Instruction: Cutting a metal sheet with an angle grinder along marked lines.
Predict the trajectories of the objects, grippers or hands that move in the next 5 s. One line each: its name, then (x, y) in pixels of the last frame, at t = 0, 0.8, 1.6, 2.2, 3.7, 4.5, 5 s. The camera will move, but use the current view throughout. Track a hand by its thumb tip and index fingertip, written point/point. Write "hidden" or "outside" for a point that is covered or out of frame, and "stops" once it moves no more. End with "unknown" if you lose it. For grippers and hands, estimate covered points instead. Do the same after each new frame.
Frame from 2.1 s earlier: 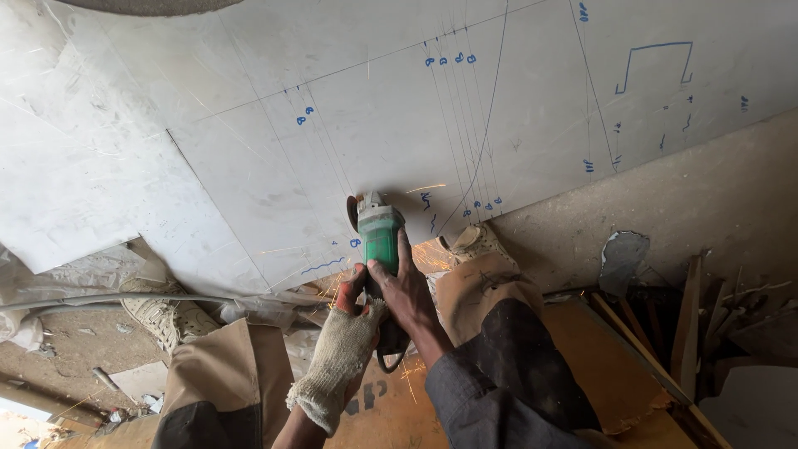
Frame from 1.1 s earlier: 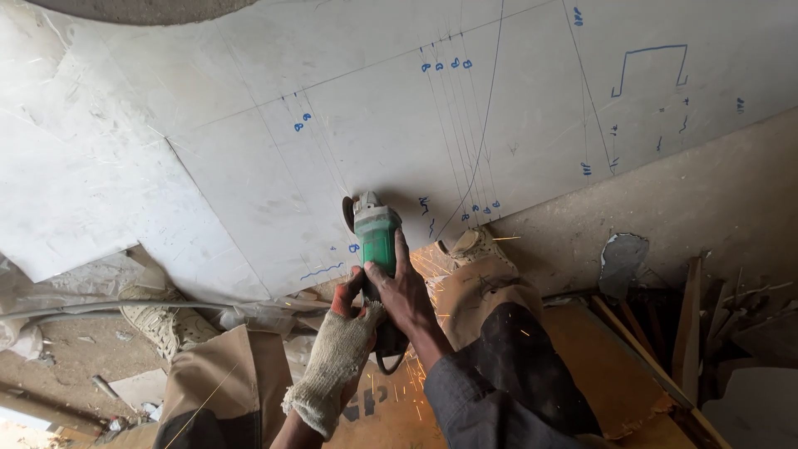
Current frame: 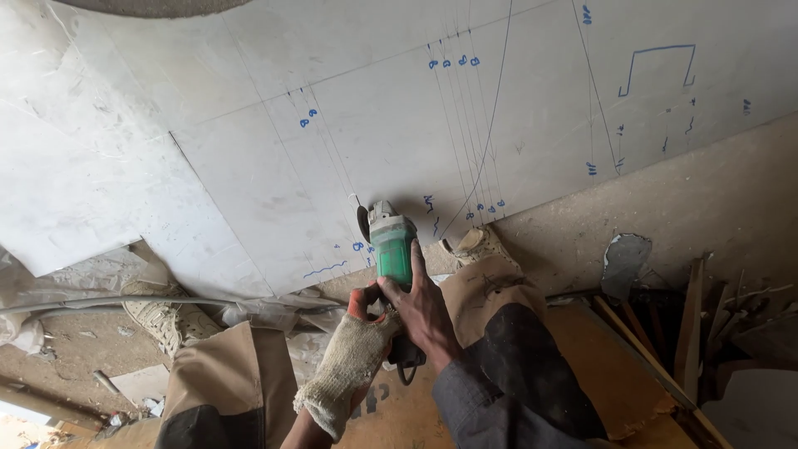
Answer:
green angle grinder: (393, 254) (393, 245) (378, 242) (380, 236) (370, 222) stops
left hand: (397, 309)/(388, 287) (382, 301)/(385, 281) (405, 253)/(384, 254) (398, 260)/(384, 244) (388, 245)/(380, 237) (388, 239)/(384, 233) (388, 243)/(379, 230)
right hand: (382, 282)/(416, 240) (381, 269)/(416, 227) (363, 285)/(372, 269) (382, 259)/(388, 245) (365, 265)/(389, 222) (366, 267)/(381, 226) (365, 262)/(391, 215)

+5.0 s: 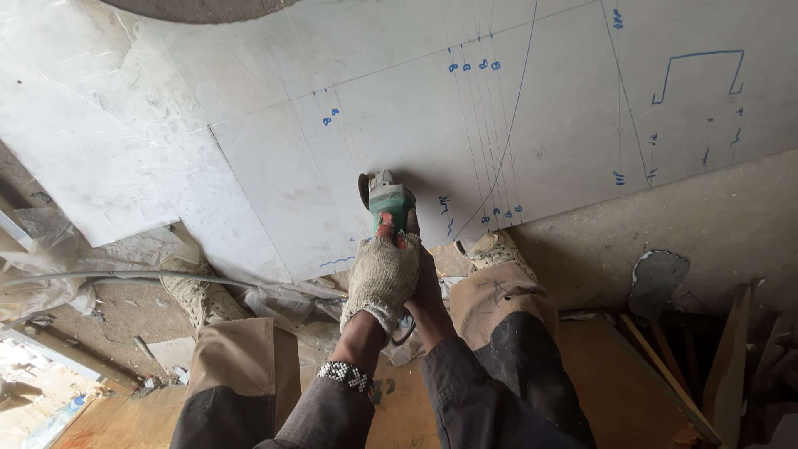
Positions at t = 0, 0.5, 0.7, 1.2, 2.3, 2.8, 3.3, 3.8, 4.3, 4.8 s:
green angle grinder: (389, 212) (389, 210) (388, 209) (387, 207) (387, 199) (387, 197) (388, 195) stops
left hand: (405, 237)/(397, 224) (401, 238)/(398, 225) (403, 235)/(398, 223) (404, 235)/(394, 221) (400, 226)/(394, 216) (398, 224)/(390, 212) (401, 221)/(395, 213) (401, 222)/(394, 207) (400, 220)/(396, 209) (398, 219)/(392, 202)
right hand: (382, 254)/(410, 209) (381, 251)/(410, 207) (382, 251)/(410, 206) (382, 250)/(412, 204) (381, 242)/(411, 197) (381, 244)/(409, 199) (378, 241)/(411, 196) (380, 239)/(410, 193) stops

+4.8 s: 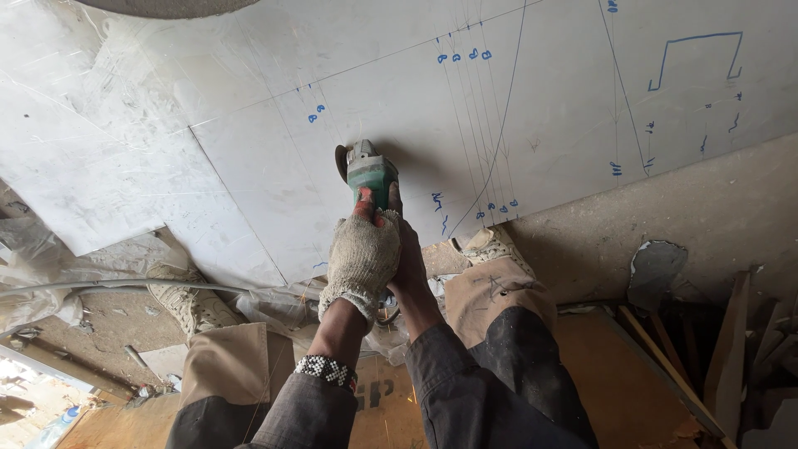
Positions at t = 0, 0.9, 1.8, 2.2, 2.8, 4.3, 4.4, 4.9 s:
green angle grinder: (369, 185) (368, 180) (365, 178) (366, 176) (364, 174) (362, 166) stops
left hand: (380, 214)/(374, 197) (379, 211)/(372, 192) (377, 208)/(370, 190) (375, 206)/(371, 191) (376, 205)/(370, 189) (374, 198)/(372, 184) stops
right hand: (363, 229)/(393, 183) (363, 227)/(393, 181) (362, 222)/(391, 175) (362, 222)/(392, 173) (362, 221)/(390, 172) stops

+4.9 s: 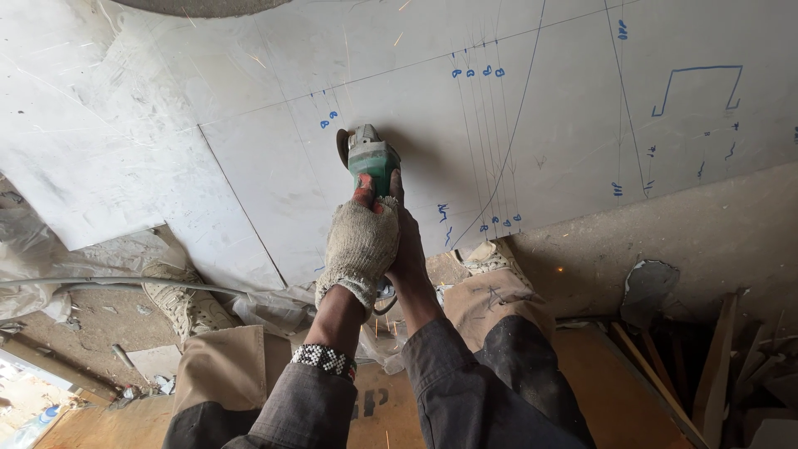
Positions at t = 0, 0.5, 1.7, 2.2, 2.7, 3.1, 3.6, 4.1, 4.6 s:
green angle grinder: (370, 171) (372, 169) (370, 162) (369, 157) (366, 154) (367, 152) (363, 148) stops
left hand: (382, 203)/(378, 184) (382, 201)/(376, 183) (379, 192)/(374, 171) (379, 190)/(372, 168) (378, 187)/(371, 164) (375, 186)/(370, 165) (373, 183)/(369, 161) (372, 183)/(367, 159) (369, 179)/(364, 155)
right hand: (365, 223)/(397, 174) (364, 217)/(397, 171) (362, 208)/(395, 164) (362, 204)/(395, 161) (359, 203)/(393, 157) (357, 204)/(384, 158) (359, 201)/(388, 154) (356, 201)/(387, 151) (355, 197)/(386, 144)

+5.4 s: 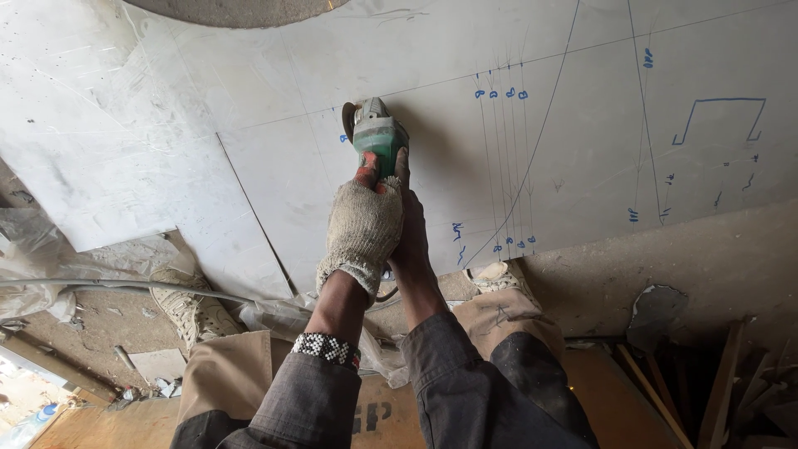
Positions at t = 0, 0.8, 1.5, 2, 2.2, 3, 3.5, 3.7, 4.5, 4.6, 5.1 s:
green angle grinder: (378, 147) (378, 145) (457, 225) (625, 255) (615, 253) (573, 299) (579, 279) (590, 285) (571, 282) (569, 276) (579, 272)
left hand: (388, 180)/(381, 156) (388, 179)/(383, 155) (460, 234)/(426, 233) (578, 312)/(601, 287) (553, 329)/(579, 302) (590, 360)/(568, 363) (602, 358)/(583, 324) (609, 354)/(585, 325) (566, 305)/(536, 293) (587, 329)/(545, 300) (593, 321)/(551, 301)
right hand: (369, 200)/(404, 149) (370, 200)/(405, 150) (458, 238)/(478, 218) (634, 258)/(626, 247) (657, 270)/(644, 258) (564, 309)/(597, 275) (589, 312)/(589, 267) (592, 315)/(589, 274) (560, 300)/(577, 267) (578, 302)/(578, 268) (580, 297)/(581, 264)

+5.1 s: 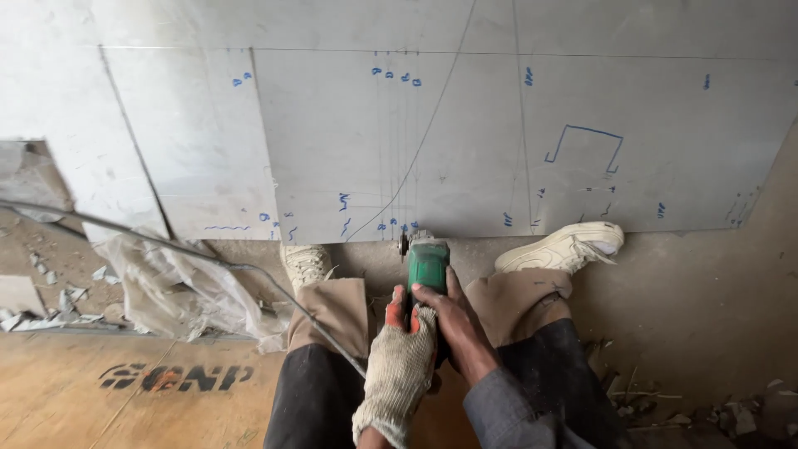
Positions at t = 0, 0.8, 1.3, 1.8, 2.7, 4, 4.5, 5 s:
left hand: (422, 315)/(399, 293) (405, 316)/(392, 291) (411, 311)/(396, 298) (412, 312)/(395, 295) (405, 315)/(391, 293) (408, 309)/(396, 290) stops
right hand: (419, 292)/(437, 266) (408, 290)/(430, 266) (403, 294)/(438, 272) (403, 293)/(436, 271) (401, 291)/(434, 269) stops

